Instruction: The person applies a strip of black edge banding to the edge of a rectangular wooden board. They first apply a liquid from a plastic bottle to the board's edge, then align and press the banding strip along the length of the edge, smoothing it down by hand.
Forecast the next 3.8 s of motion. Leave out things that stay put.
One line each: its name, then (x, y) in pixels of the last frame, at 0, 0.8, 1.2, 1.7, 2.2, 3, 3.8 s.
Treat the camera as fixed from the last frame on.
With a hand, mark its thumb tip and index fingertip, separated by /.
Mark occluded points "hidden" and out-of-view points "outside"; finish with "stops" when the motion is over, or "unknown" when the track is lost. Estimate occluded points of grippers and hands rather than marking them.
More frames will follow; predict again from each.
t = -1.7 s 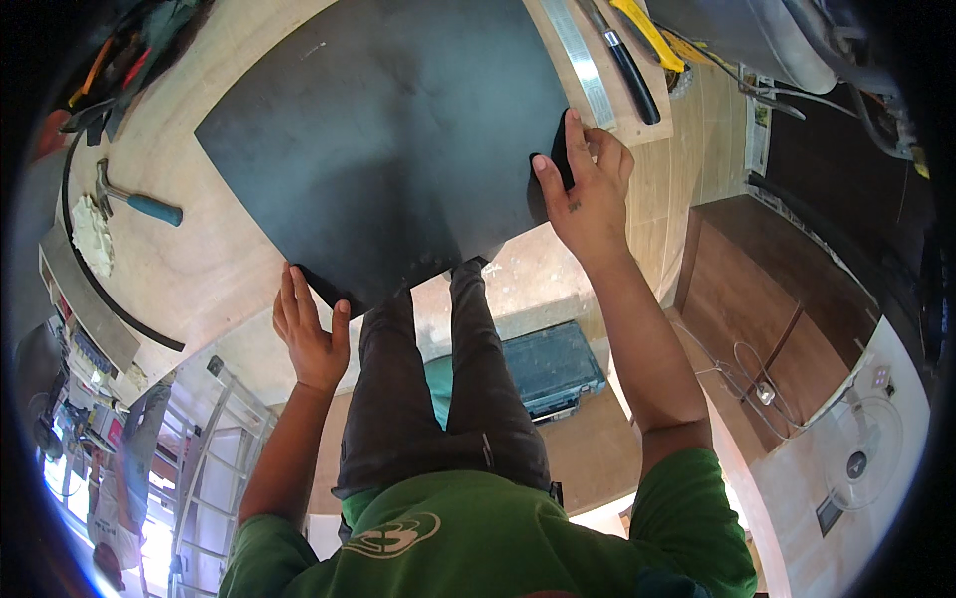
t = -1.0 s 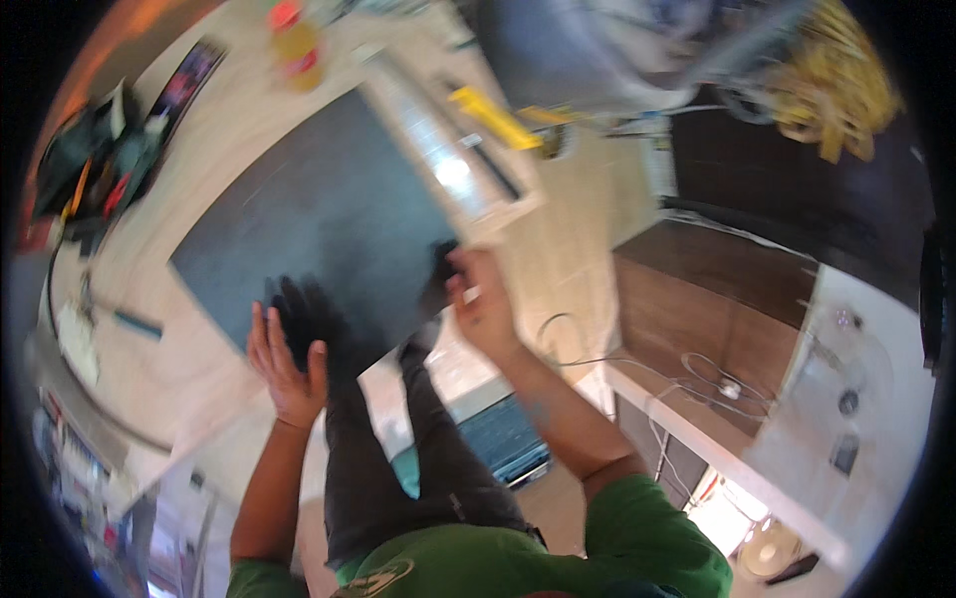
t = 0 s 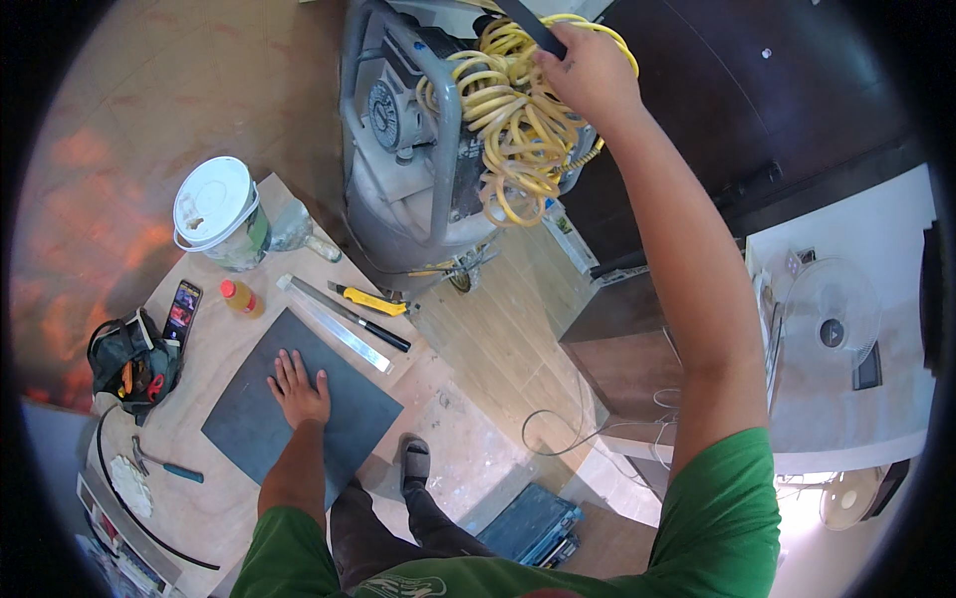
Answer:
black edge banding strip: (541, 33) (776, 333) (663, 386) (531, 437) (550, 485) (566, 492) (535, 490)
left hand: (318, 373)/(291, 353) (321, 375)/(292, 352) (367, 467)/(364, 459) outside/(539, 574) outside/(550, 591) outside/(582, 591) (555, 590)/(538, 564)
right hand: (542, 49)/(559, 30) (757, 348)/(757, 334) (683, 458)/(684, 444) (587, 532)/(597, 518) (587, 531)/(602, 522) (597, 541)/(614, 532) (584, 538)/(594, 528)

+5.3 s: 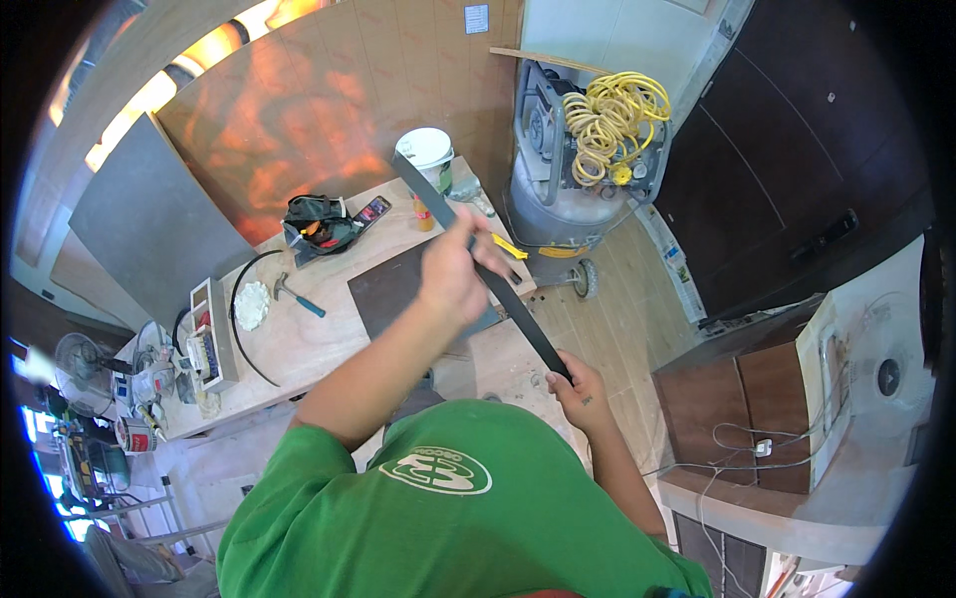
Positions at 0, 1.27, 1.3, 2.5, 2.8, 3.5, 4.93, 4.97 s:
black edge banding strip: (511, 303) (598, 329) (590, 332) (507, 294) (489, 292) (531, 338) (648, 378) (638, 377)
left hand: (459, 206)/(482, 225) (540, 328)/(531, 311) (548, 338)/(538, 322) (432, 171)/(453, 178) (367, 143)/(385, 144) (481, 201)/(494, 202) (495, 333)/(473, 375) (496, 327)/(477, 367)
right hand: (549, 377)/(546, 362) (618, 351)/(615, 326) (613, 353)/(610, 327) (558, 379)/(558, 379) (582, 410)/(585, 414) (529, 378)/(526, 381) (687, 297)/(670, 293) (687, 298)/(669, 294)

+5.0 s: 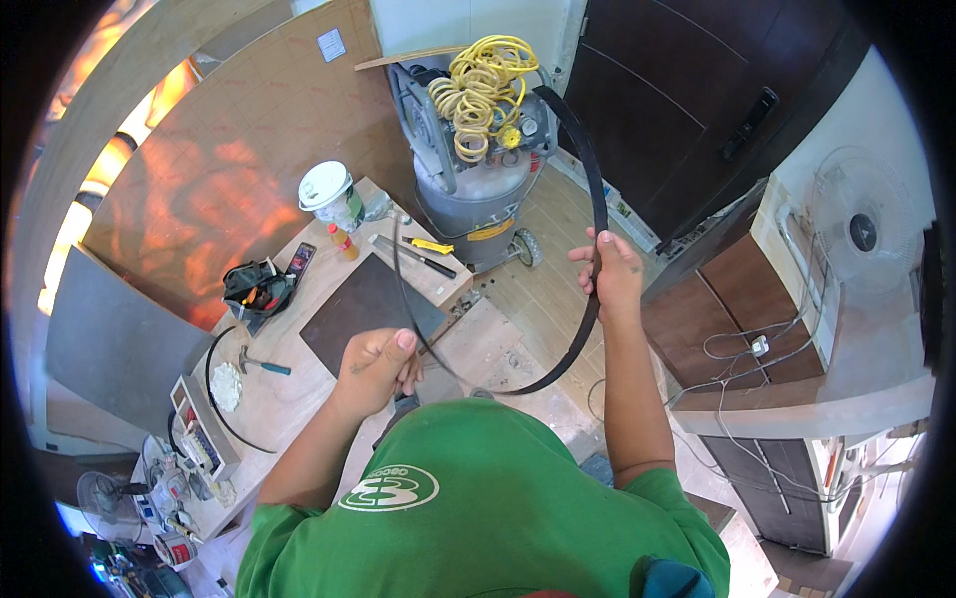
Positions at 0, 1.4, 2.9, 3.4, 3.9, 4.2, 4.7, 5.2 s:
black edge banding strip: (586, 326) (589, 409) (558, 275) (569, 316) (607, 266) (514, 309) (428, 417) (418, 411)
left hand: (404, 329)/(406, 373) (360, 194)/(377, 214) (555, 299)/(539, 287) (460, 378)/(445, 379) (407, 444)/(413, 445) (393, 419)/(402, 431) (384, 414)/(390, 409) (395, 411)/(410, 417)
right hand: (605, 231)/(588, 233) (510, 338)/(502, 352) (648, 208)/(616, 194) (808, 176)/(788, 161) (641, 194)/(626, 187) (507, 308)/(505, 313) (409, 411)/(411, 418) (417, 416)/(422, 421)

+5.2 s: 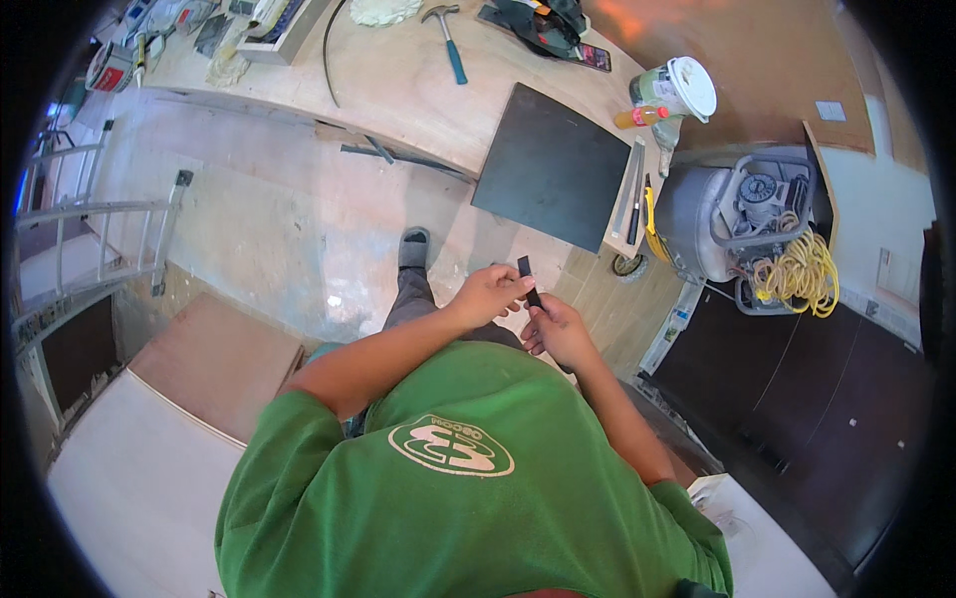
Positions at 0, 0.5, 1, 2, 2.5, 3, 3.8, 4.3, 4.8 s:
black edge banding strip: (536, 303) (570, 322) (569, 332) (570, 266) (574, 251) stops
left hand: (527, 280)/(518, 290) (518, 263)/(519, 253) (489, 290)/(486, 273) (486, 215)/(481, 214) (489, 203)/(483, 201) stops
right hand: (532, 307)/(522, 308) (567, 335)/(566, 334) (579, 347)/(576, 342) (623, 310)/(626, 314) (630, 299)/(632, 304) stops

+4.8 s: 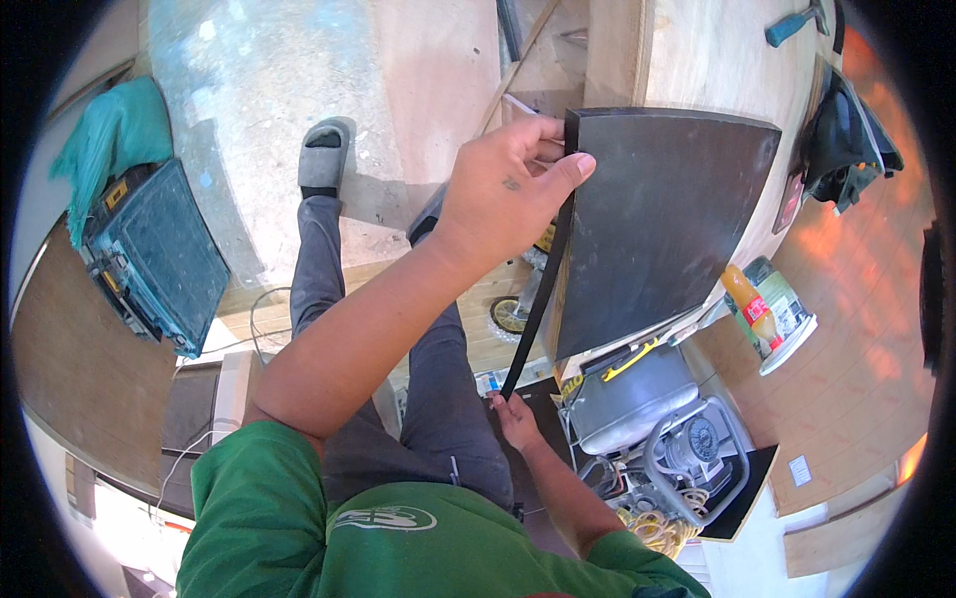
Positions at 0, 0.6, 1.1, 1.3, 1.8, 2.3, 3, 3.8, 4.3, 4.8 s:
left hand: (587, 164)/(575, 140) (570, 132)/(556, 122) (573, 128)/(558, 125) (575, 129)/(559, 125) (565, 151)/(551, 138) (572, 170)/(558, 155) (565, 125)/(572, 100) (568, 130)/(569, 114) (559, 130)/(586, 96) (552, 126)/(578, 103)

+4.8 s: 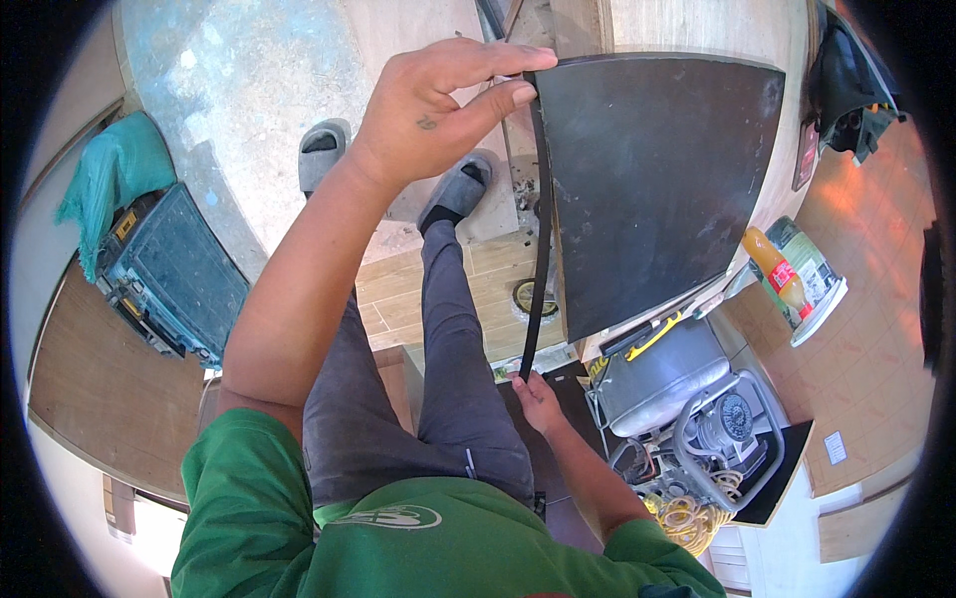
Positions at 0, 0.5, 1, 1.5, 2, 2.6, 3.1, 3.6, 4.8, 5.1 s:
black edge banding strip: (538, 302) (541, 305) (540, 310) (545, 306) (545, 305) (546, 306) (546, 310) (548, 312) (548, 317) (549, 324)
left hand: (518, 91)/(542, 63) (551, 179)/(536, 170) (558, 174)/(539, 175) (557, 174)/(529, 132) (557, 168)/(515, 79) (558, 164)/(523, 73) (550, 156)/(524, 101) (545, 178)/(523, 137) (550, 210)/(539, 198) (556, 252)/(545, 236)
right hand: (516, 379)/(510, 377) (522, 378)/(516, 374) (522, 380)/(516, 377) (536, 389)/(546, 369) (608, 72)/(605, 25) (578, 79)/(571, 45) (566, 77)/(570, 40) stops

